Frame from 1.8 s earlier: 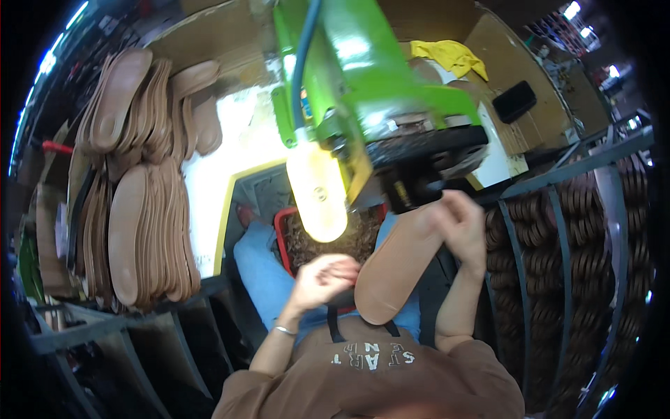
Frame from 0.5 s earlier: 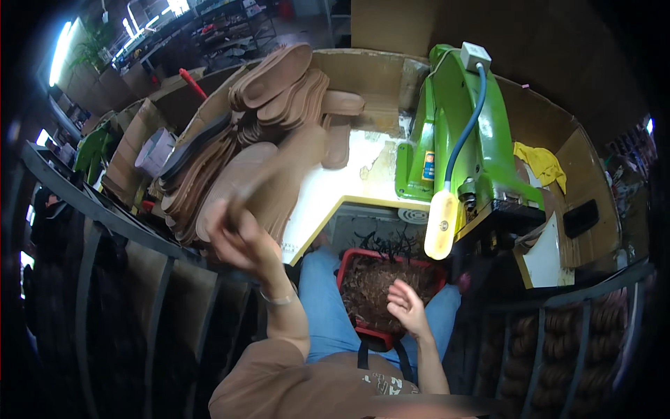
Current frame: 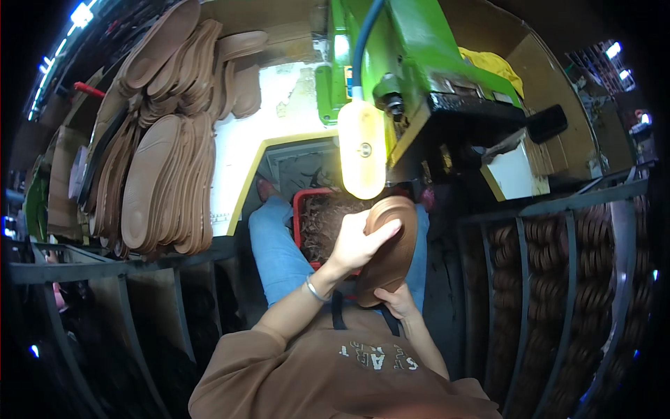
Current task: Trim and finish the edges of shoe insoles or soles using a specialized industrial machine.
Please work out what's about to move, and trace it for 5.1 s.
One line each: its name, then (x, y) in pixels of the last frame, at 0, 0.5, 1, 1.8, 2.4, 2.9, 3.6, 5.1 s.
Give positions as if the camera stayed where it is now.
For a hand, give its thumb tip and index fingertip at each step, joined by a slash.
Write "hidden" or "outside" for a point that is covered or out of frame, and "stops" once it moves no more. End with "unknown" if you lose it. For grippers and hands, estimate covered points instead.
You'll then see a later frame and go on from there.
brown shoe sole: (387, 251) (425, 229) (361, 237) (383, 259) (429, 231) (405, 224) (363, 251) (345, 245)
left hand: (395, 225)/(395, 213) (384, 214)/(384, 203) (296, 238)/(294, 224) (369, 221)/(366, 212) (390, 218)/(386, 219) (356, 215)/(350, 197) (374, 244)/(370, 215) (313, 281)/(304, 275)
right hand: (376, 290)/(378, 272) (471, 242)/(478, 226) (428, 216)/(434, 186) (379, 299)/(378, 287) (483, 227)/(486, 218) (473, 185)/(470, 179) (377, 203)/(384, 192) (367, 201)/(385, 170)

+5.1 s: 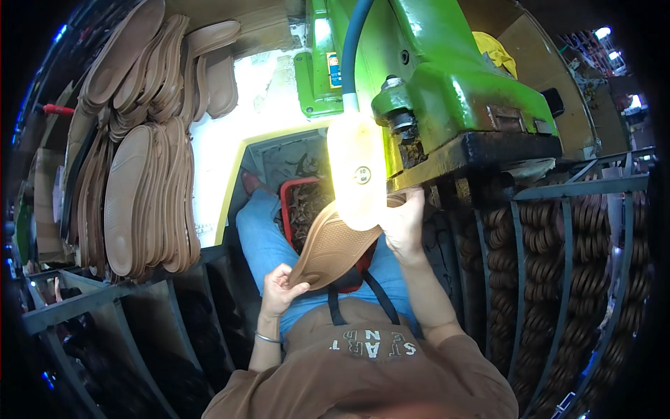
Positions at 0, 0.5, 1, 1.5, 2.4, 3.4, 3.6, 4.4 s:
brown shoe sole: (337, 243) (371, 225) (379, 236) (369, 247) (386, 237) (369, 232) (374, 231) (374, 220)
left hand: (308, 283)/(298, 277) (315, 250)/(311, 237) (368, 242)/(359, 220) (357, 212)/(354, 208) (385, 234)/(386, 219) (307, 222)/(297, 204) (312, 222)/(303, 205) (312, 213)/(302, 200)
right hand: (359, 206)/(376, 170) (433, 208)/(437, 197) (396, 234)/(409, 222) (389, 208)/(394, 198) (377, 264)/(384, 245) (438, 250)/(447, 240) (442, 248)/(451, 238) (444, 217)/(454, 208)

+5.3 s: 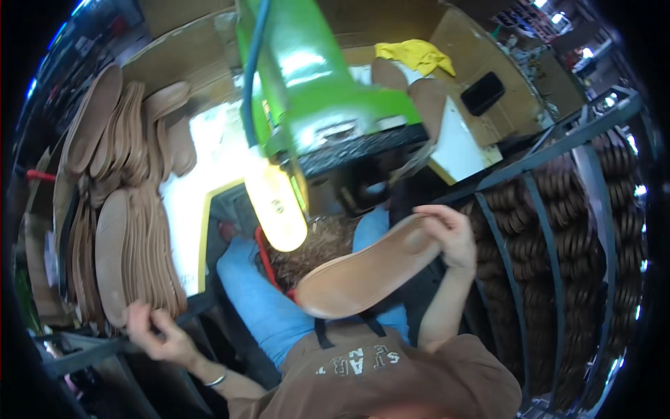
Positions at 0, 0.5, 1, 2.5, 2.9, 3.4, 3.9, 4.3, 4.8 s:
brown shoe sole: (368, 270) (452, 112) hidden hidden hidden hidden hidden hidden hidden
brown shoe sole: (111, 255) (113, 244) (333, 278) (314, 271) (335, 275) (382, 252) (307, 252) (341, 245) (349, 244)
left hand: (156, 309)/(143, 306) (124, 284)/(107, 285) (314, 302)/(298, 264) (264, 305)/(266, 294) (332, 239)/(329, 222) (333, 244)/(330, 235) (256, 260)/(251, 243) (301, 259)/(292, 253) (293, 246)/(289, 236)
right hand: (425, 221)/(420, 208) (439, 131)/(454, 132) (379, 283)/(368, 259) (361, 229)/(360, 202) (343, 251)/(346, 232) (447, 254)/(448, 242) (373, 212)/(372, 192) (415, 203)/(414, 192) (422, 188)/(418, 182)

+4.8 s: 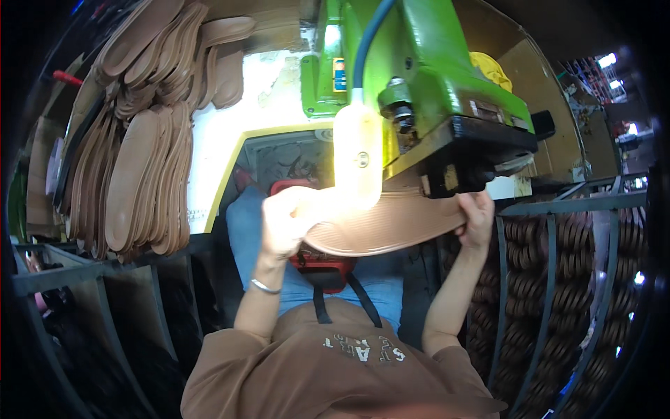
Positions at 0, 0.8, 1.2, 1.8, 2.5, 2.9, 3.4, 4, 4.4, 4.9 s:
brown shoe sole: (382, 223) (370, 249) (521, 125) (499, 122) hidden hidden hidden hidden hidden hidden
brown shoe sole: (131, 179) (131, 179) (131, 179) (236, 214) (374, 249) (417, 237) (364, 218) (340, 221) (328, 243) (379, 251)
left hand: (323, 210)/(321, 199) (348, 290)/(346, 274) (134, 205)/(112, 203) (209, 267)/(186, 237) (381, 209)/(376, 201) (375, 217)/(371, 211) (313, 220)/(308, 201) (278, 216)/(275, 198) (275, 283)/(265, 272) (383, 208)/(380, 204)
right hand: (461, 190)/(458, 183) (373, 213)/(385, 200) (523, 162)/(534, 162) (417, 204)/(415, 193) (357, 301)/(357, 281) (462, 259)/(466, 238) (450, 200)/(449, 184) (423, 204)/(424, 194) (377, 204)/(387, 181) (370, 286)/(375, 259)

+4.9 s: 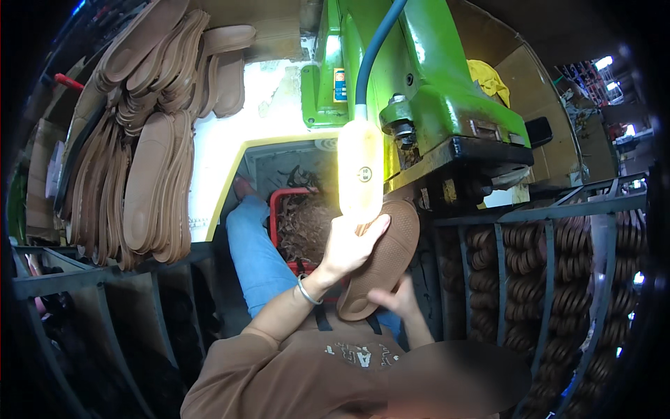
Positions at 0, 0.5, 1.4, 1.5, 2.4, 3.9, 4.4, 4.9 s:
brown shoe sole: (381, 260) (407, 241) (397, 233) (379, 234) (366, 262) hidden hidden hidden
brown shoe sole: (148, 180) (148, 180) (148, 180) (148, 180) (148, 180) (387, 254) (423, 244) (389, 221)
left hand: (385, 218)/(383, 213) (365, 232)/(362, 219) (349, 236)/(346, 219) (328, 238)/(326, 221) (350, 300)/(349, 280) (388, 224)/(383, 219) (384, 232)/(383, 210) (340, 224)/(340, 207)
right hand: (372, 293)/(377, 267) (464, 251)/(465, 241) (463, 203)/(463, 196) (446, 205)/(446, 191) (378, 234)/(390, 219) (373, 301)/(374, 286) (462, 266)/(466, 250) (464, 202)/(467, 184)

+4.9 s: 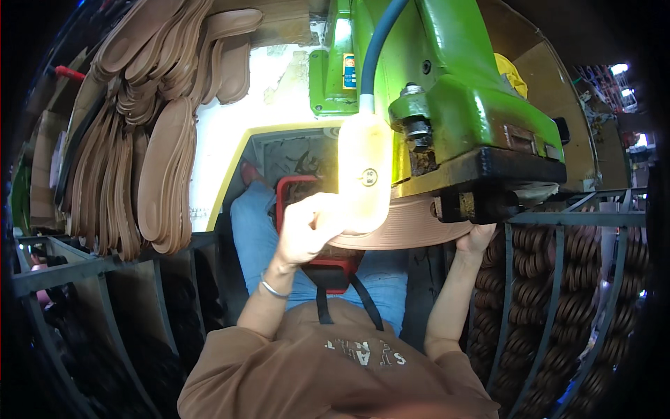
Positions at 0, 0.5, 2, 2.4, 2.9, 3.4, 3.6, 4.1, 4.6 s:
brown shoe sole: (396, 222) (335, 237) (374, 247) (374, 240) (353, 260) (395, 264) (410, 257) (365, 232) (347, 249)
left hand: (344, 221)/(345, 203) (263, 247)/(265, 235) (384, 237)/(380, 219) (364, 236)/(351, 218) (345, 253)/(340, 239) (387, 219)/(383, 217) (368, 220)/(364, 216) (305, 233)/(299, 216) (317, 279)/(316, 262)
right hand: (476, 202)/(480, 183) (398, 215)/(408, 190) (399, 252)/(410, 229) (434, 218)/(444, 208) (388, 214)/(394, 197) (390, 314)/(389, 298) (444, 296)/(443, 284) (446, 206)/(448, 184) (364, 211)/(375, 184)

